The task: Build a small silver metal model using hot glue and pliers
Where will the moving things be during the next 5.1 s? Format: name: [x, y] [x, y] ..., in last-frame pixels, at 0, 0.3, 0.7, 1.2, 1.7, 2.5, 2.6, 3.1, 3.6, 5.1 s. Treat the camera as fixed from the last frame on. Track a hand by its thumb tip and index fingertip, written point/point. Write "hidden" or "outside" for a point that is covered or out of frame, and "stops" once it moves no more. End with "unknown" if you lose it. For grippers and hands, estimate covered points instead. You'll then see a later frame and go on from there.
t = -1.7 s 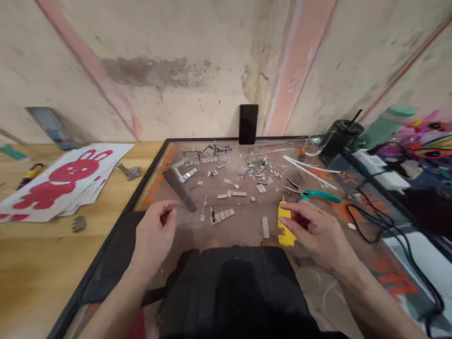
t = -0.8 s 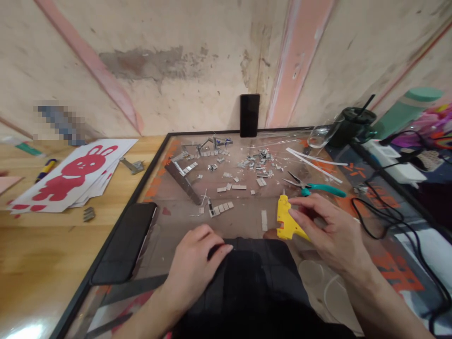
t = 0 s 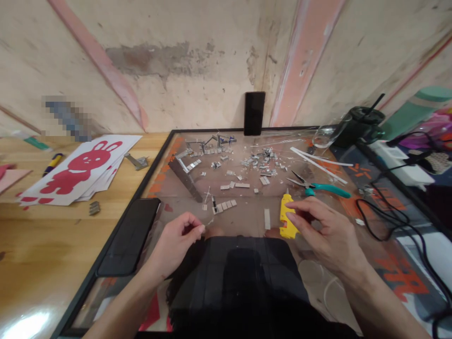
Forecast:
thin silver metal sliver: [210, 222] [246, 244] [253, 252] [258, 244] [250, 234] [248, 226] [249, 226] [247, 226] [246, 224] hidden
left hand: [203, 226]/[199, 233] [240, 246]/[243, 246] [253, 256]/[256, 259] [259, 246]/[255, 248] [253, 232]/[246, 241] [246, 226]/[243, 234] [246, 226]/[243, 234] [241, 228]/[243, 232] [241, 225]/[243, 228] [245, 223]/[250, 218]
right hand: [290, 214]/[285, 209] [266, 240]/[260, 233] [260, 250]/[263, 262] [261, 240]/[268, 254] [255, 233]/[255, 245] [291, 152]/[291, 149] [296, 147]/[296, 143] [293, 143]/[294, 139] [287, 146]/[288, 142] [276, 163]/[275, 160]

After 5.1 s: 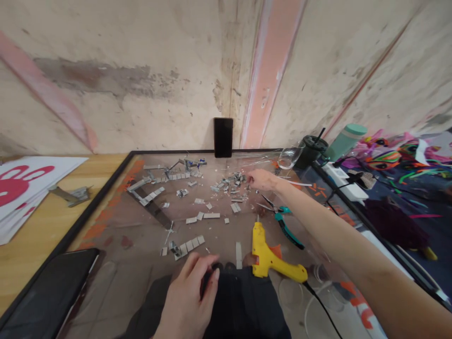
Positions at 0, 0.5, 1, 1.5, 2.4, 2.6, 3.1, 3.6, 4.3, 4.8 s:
small folded silver metal piece: hidden [246, 186] [230, 220] [229, 229] [231, 221] [229, 232] [231, 237] [225, 234] [220, 243] [220, 245]
left hand: [215, 270]/[221, 261] [233, 270]/[240, 269] [226, 233]/[234, 228] [228, 231]/[229, 221] [232, 241]/[233, 232] [227, 235]/[231, 225] [230, 236]/[229, 233] [228, 237]/[223, 230] [221, 242]/[221, 235] [220, 243]/[221, 239]
right hand: [248, 186]/[247, 183] [245, 191]/[244, 188] [233, 223]/[228, 224] [231, 222]/[227, 222] [235, 223]/[231, 220] [233, 230]/[227, 231] [233, 230]/[228, 238] [228, 235]/[227, 232] [259, 184]/[259, 186] [259, 175]/[261, 177]

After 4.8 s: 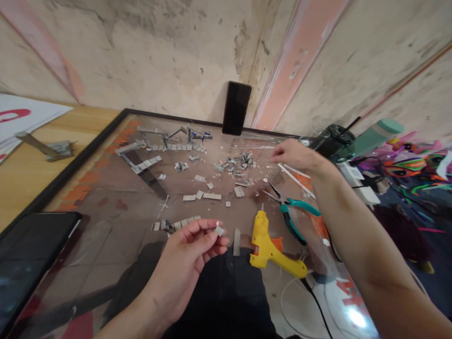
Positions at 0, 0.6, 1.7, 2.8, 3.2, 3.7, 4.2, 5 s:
small folded silver metal piece: [220, 231] [222, 234] [225, 240] [228, 244] [225, 240] [225, 240] [228, 244] [225, 248]
left hand: [221, 229]/[222, 225] [223, 232]/[223, 227] [227, 239]/[225, 232] [231, 247]/[227, 235] [228, 239]/[225, 235] [227, 236]/[226, 235] [230, 245]/[230, 243] [220, 231]/[230, 231]
right hand: [269, 160]/[271, 162] [281, 211]/[285, 198] [284, 183]/[281, 182] [309, 205]/[304, 206] [274, 198]/[276, 195] [265, 183]/[258, 184] [250, 180]/[251, 181] [232, 242]/[227, 246]

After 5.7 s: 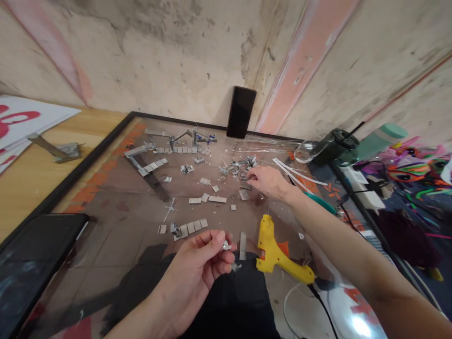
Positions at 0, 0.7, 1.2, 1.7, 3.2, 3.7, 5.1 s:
small folded silver metal piece: [226, 247] [225, 256] [224, 262] [224, 262] [225, 266] stops
flat gray metal strip: [245, 179] [228, 241] [217, 257] [216, 258] [218, 261] stops
left hand: [227, 234]/[232, 237] [219, 226]/[234, 231] [225, 238]/[238, 236] [225, 238]/[238, 239] [229, 241]/[238, 242] stops
right hand: [246, 179]/[248, 177] [239, 237]/[234, 241] [247, 179]/[244, 174] [260, 177]/[263, 178] [260, 183]/[259, 178] [238, 181]/[240, 177] [239, 171]/[239, 171]

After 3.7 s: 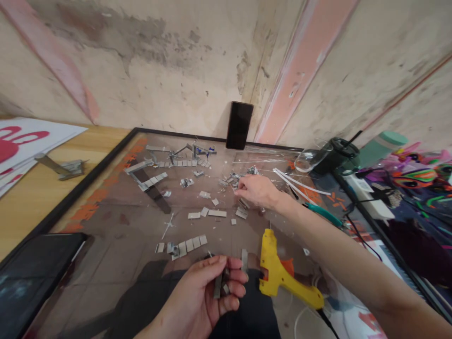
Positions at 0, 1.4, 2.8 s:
right hand: [239, 193]/[240, 189] [238, 183]/[239, 183] [255, 199]/[257, 206]

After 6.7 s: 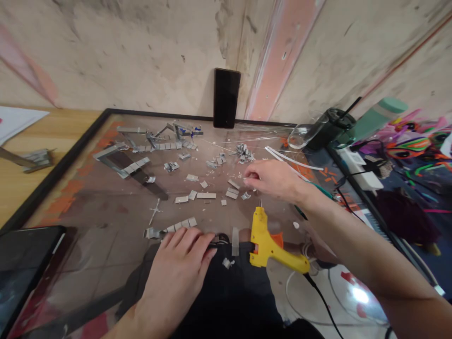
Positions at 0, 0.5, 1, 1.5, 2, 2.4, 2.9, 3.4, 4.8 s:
left hand: [215, 248]/[216, 238] [214, 244]/[215, 240] [222, 249]/[225, 243] [222, 233]/[226, 224] [221, 256]/[225, 252] [212, 271]/[217, 262] [159, 260]/[162, 256] [145, 235]/[146, 237] [213, 278]/[213, 280]
right hand: [249, 177]/[248, 180] [252, 174]/[252, 179] [262, 162]/[262, 168] [268, 159]/[268, 166] [267, 164]/[265, 169] [261, 171]/[262, 176] [260, 173]/[266, 184] [257, 179]/[247, 179] [224, 283]/[222, 286]

